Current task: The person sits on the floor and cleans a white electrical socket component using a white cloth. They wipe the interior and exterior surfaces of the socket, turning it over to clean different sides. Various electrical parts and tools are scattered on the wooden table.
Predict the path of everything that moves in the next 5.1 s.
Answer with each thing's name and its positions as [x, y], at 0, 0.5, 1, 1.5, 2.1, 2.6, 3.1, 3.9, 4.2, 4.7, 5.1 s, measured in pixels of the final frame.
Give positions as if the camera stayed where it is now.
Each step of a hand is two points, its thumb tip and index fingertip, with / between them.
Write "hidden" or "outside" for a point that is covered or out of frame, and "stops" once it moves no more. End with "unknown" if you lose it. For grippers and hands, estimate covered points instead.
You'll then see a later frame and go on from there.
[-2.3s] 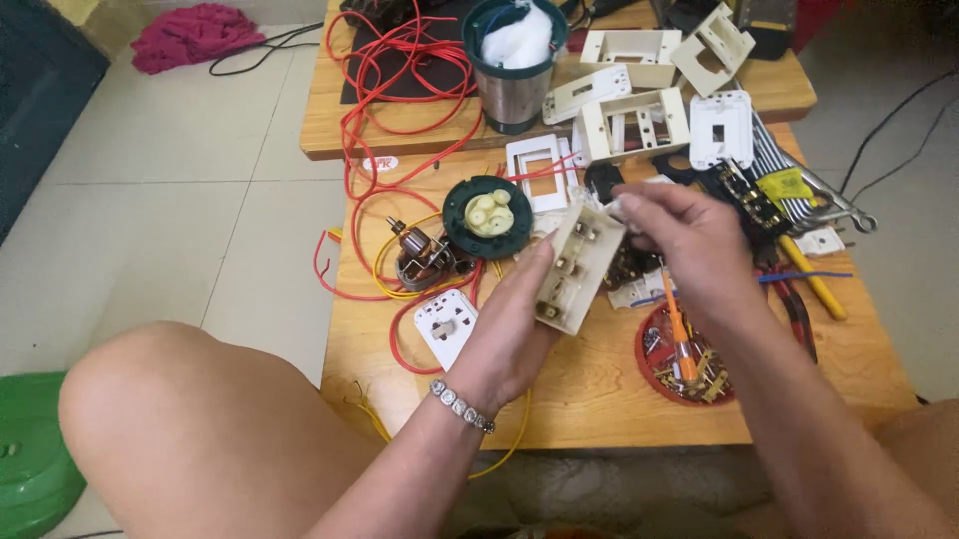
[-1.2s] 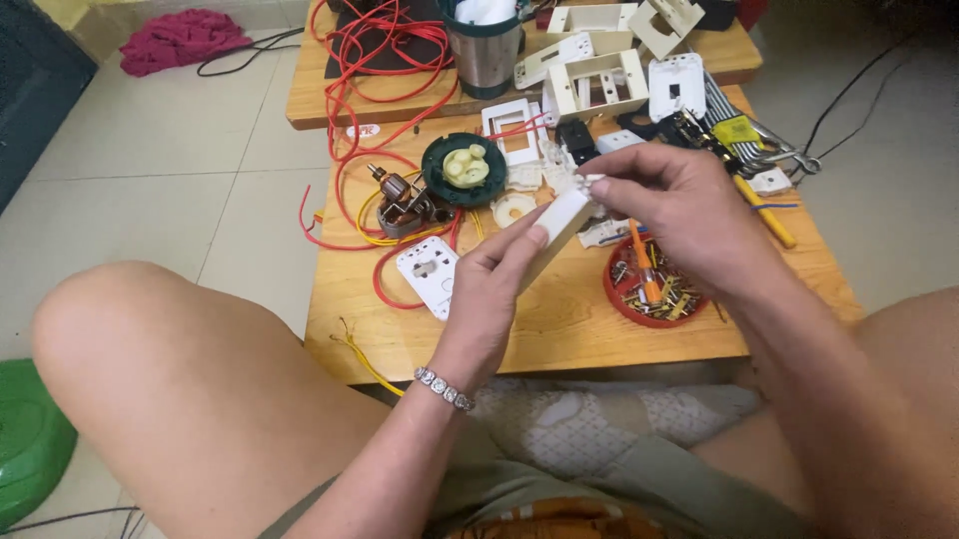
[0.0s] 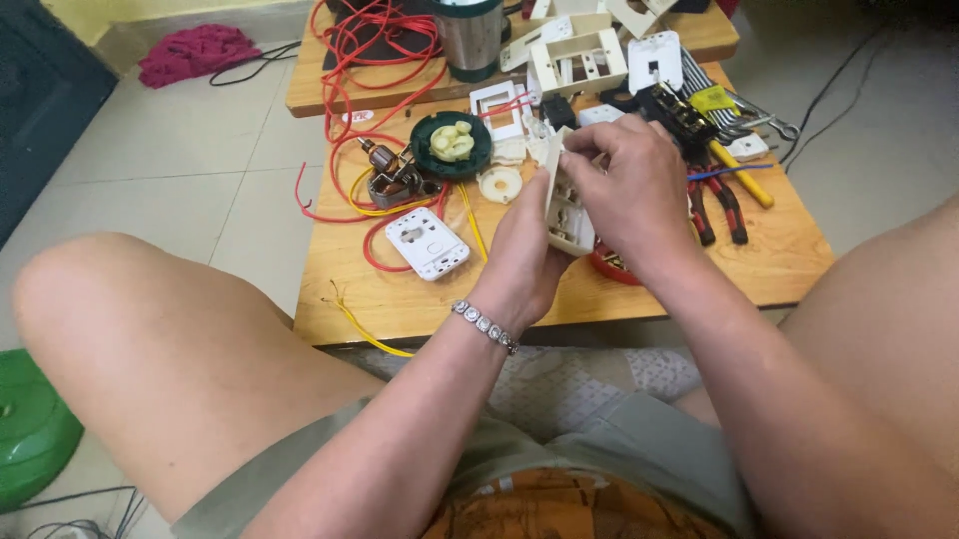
cream rectangular socket housing: [565, 195] [534, 216] [557, 235] [542, 218] [538, 227] [549, 219] [549, 207] stops
left hand: [541, 164]/[557, 173] [519, 198]/[537, 195] [542, 217]/[553, 211] [504, 200]/[534, 199] [518, 204]/[530, 201] [535, 204]/[533, 176] [544, 214]/[524, 172] [520, 197]/[524, 178] [523, 197]/[523, 172] [541, 201]/[537, 166] [531, 205]/[533, 180]
right hand: [566, 163]/[567, 151] [536, 206]/[533, 202] [564, 215]/[567, 217] [550, 195]/[552, 173] [540, 209]/[536, 202] [549, 200]/[552, 201] [557, 205]/[558, 211] [561, 191]/[569, 186] [564, 191]/[578, 193] [575, 173]/[576, 167] [570, 193]/[572, 188]

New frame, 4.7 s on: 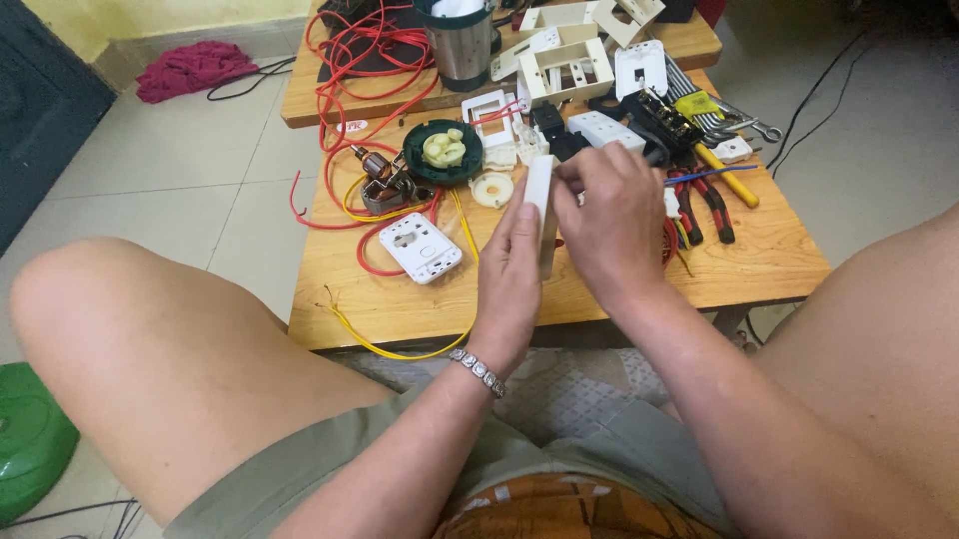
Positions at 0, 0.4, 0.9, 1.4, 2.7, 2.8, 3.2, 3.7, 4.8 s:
small white cloth: hidden hidden [548, 165] [547, 163] [544, 169] [542, 170] [558, 146] [533, 172] [542, 174]
left hand: [527, 202]/[524, 171] [519, 207]/[521, 185] [495, 197]/[524, 193] [502, 197]/[535, 191] [524, 198]/[545, 197] [520, 201]/[545, 203] [503, 198]/[548, 197] [502, 198]/[543, 207] [506, 197]/[539, 206]
right hand: [560, 177]/[561, 171] [557, 196]/[558, 192] [552, 176]/[561, 173] [557, 170]/[554, 165] [547, 178]/[544, 173] [547, 180]/[541, 173] [577, 143]/[569, 140] [542, 178]/[539, 166] [546, 181]/[552, 171]

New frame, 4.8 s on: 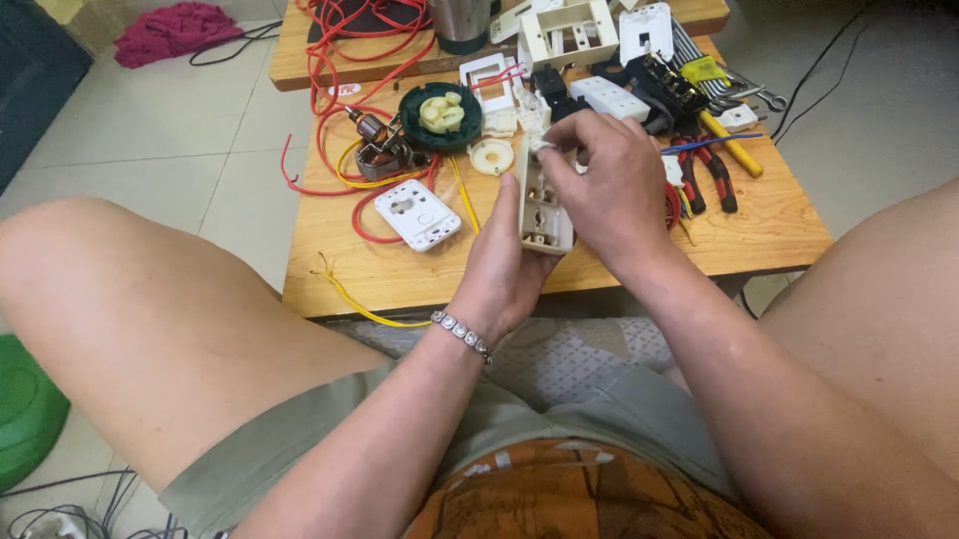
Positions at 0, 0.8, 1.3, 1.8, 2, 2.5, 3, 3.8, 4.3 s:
cream rectangular socket housing: [542, 195] [552, 205] [545, 209] [552, 210] [551, 205] [532, 192] [526, 190] [523, 179] [523, 181]
small white cloth: [541, 147] [547, 153] [543, 162] [547, 156] [550, 150] [562, 140] [564, 140] [513, 220] [526, 208]
left hand: [502, 171]/[536, 182] [527, 182]/[558, 189] [517, 183]/[544, 193] [525, 188]/[554, 199] [514, 179]/[554, 195] [492, 180]/[541, 191] [483, 186]/[545, 183] [472, 171]/[518, 180] [478, 172]/[516, 175]
right hand: [545, 154]/[551, 144] [554, 164]/[551, 152] [549, 172]/[548, 161] [556, 170]/[554, 159] [560, 161]/[561, 146] [570, 149]/[568, 127] [580, 147]/[580, 130] [518, 215]/[516, 209] [531, 210]/[535, 201]

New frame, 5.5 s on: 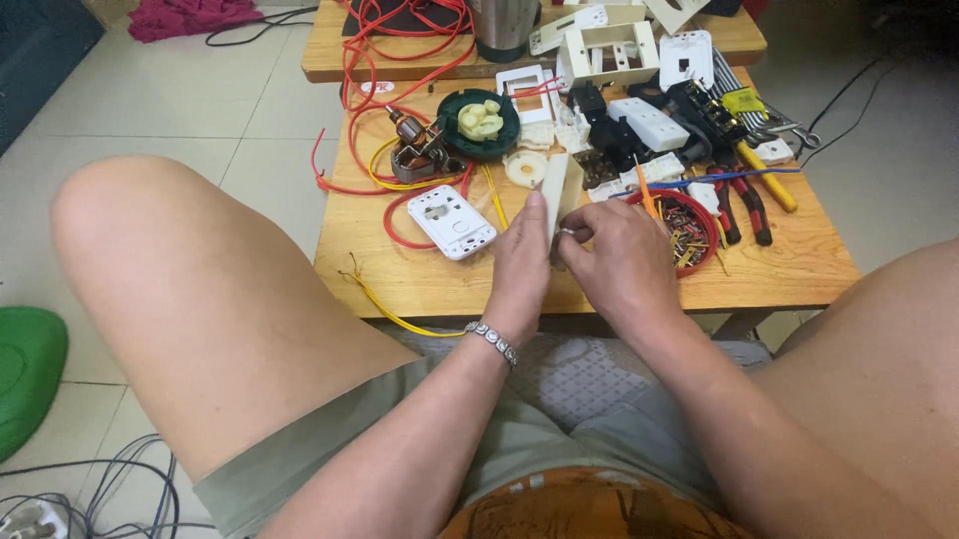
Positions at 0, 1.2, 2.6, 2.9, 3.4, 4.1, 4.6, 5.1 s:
small white cloth: [568, 232] [555, 233] [563, 223] [556, 218] [561, 216] [557, 216] [575, 208] [616, 170]
right hand: [564, 239]/[570, 230] [562, 240]/[561, 243] [556, 231]/[560, 224] [554, 229]/[555, 216] [554, 225]/[557, 212] [554, 234]/[551, 209] [570, 218]/[570, 204] [611, 179]/[618, 164]

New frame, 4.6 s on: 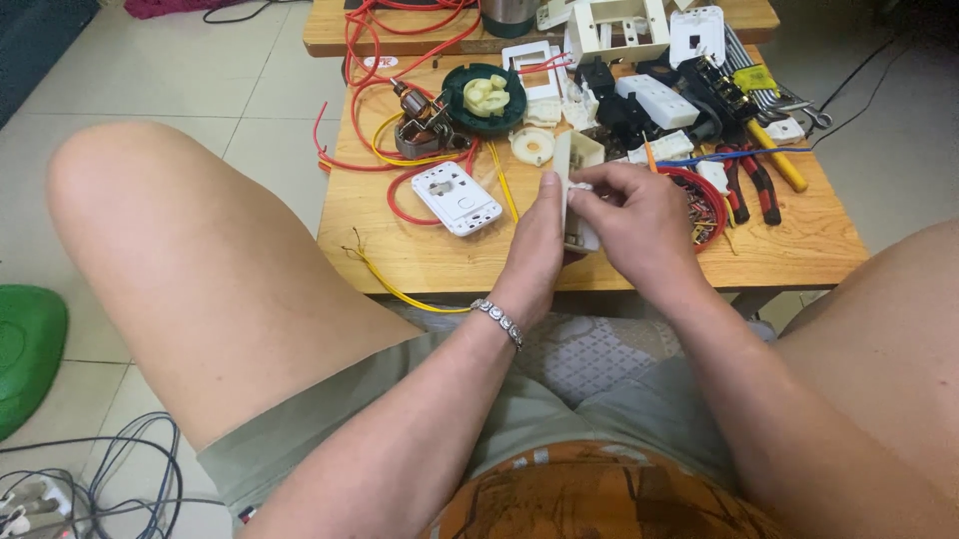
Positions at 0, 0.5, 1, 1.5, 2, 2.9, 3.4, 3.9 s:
small white cloth: [578, 187] [622, 147] [595, 165] [595, 192] [608, 162] [582, 173] [601, 164] [583, 184]
left hand: [546, 165]/[582, 195] [525, 166]/[578, 181] [534, 158]/[572, 177] [558, 188]/[569, 184] [535, 174]/[572, 194] [548, 177]/[579, 200] [526, 176]/[575, 192] [549, 178]/[583, 196]
right hand: [574, 197]/[574, 183] [616, 156]/[623, 141] [590, 177]/[596, 157] [591, 200]/[595, 196] [603, 169]/[613, 164] [578, 178]/[582, 165] [608, 171]/[608, 168] [582, 191]/[582, 182]

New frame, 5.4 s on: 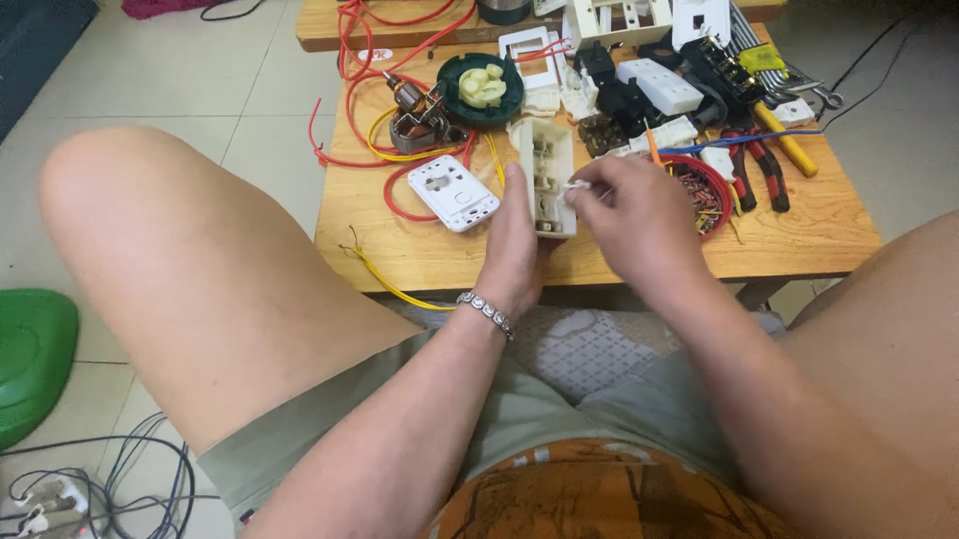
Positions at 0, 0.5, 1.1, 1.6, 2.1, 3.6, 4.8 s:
cream rectangular socket housing: [547, 178] [557, 160] [551, 159] [544, 156] [530, 158] [553, 164] [584, 198]
small white cloth: [577, 186] [564, 198] [569, 195] [555, 211] [579, 183] [561, 171] [615, 132]
left hand: [509, 147]/[539, 167] [533, 157]/[548, 150] [524, 148]/[545, 146] [516, 154]/[532, 153] [485, 148]/[531, 145] [517, 156]/[555, 164] [563, 174]/[583, 179]
right hand: [579, 199]/[578, 189] [562, 206]/[564, 196] [571, 202]/[571, 196] [556, 219]/[552, 210] [579, 182]/[577, 182] [559, 183]/[558, 171] [607, 143]/[619, 135]

